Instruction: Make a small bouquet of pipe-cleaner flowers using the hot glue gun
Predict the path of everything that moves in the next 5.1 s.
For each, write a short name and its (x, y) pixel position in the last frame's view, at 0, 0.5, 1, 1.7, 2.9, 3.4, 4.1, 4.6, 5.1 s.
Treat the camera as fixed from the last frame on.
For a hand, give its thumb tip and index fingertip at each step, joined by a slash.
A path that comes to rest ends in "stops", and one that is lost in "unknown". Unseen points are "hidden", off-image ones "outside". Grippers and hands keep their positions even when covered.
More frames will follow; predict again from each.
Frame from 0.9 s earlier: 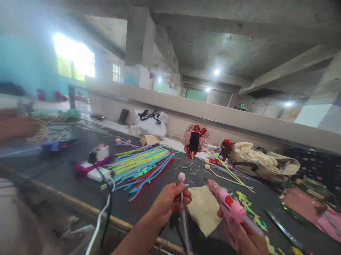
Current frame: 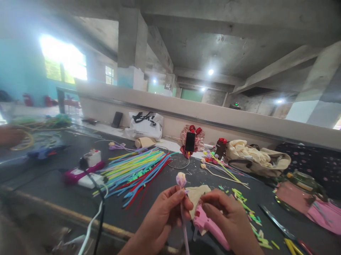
lilac pipe-cleaner flower with cream center: (182, 186) (185, 187) (190, 195) (192, 198) (191, 201) (179, 188) (178, 185) (177, 194) (174, 195)
left hand: (187, 191)/(186, 199) (189, 192)/(192, 199) (195, 200)/(194, 213) (199, 205)/(198, 218) (197, 205)/(198, 220) (180, 191)/(185, 197) (179, 190)/(184, 189) (170, 200)/(169, 176) (173, 195)/(172, 181)
right hand: (204, 206)/(200, 205) (194, 193)/(195, 199) (195, 193)/(196, 195) (195, 195)/(194, 198) (196, 195)/(195, 198) (196, 196)/(195, 199) (176, 196)/(182, 207) (178, 207)/(182, 215) (178, 211)/(182, 219)

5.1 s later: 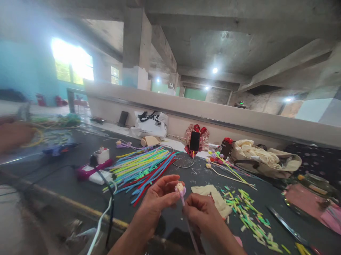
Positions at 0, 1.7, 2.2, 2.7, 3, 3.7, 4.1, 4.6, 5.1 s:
lilac pipe-cleaner flower with cream center: (181, 193) (193, 182) (210, 173) (185, 190) (176, 199) (181, 196) (179, 190) (183, 192) (184, 194)
left hand: (181, 194)/(179, 179) (192, 195)/(191, 182) unknown
right hand: (185, 210)/(190, 217) (195, 195)/(198, 202) (208, 184)/(211, 191) (187, 202)/(187, 211) (180, 210)/(179, 219) (192, 201)/(189, 186) (194, 197)/(191, 183) (190, 188)/(185, 178) (186, 188)/(182, 179)

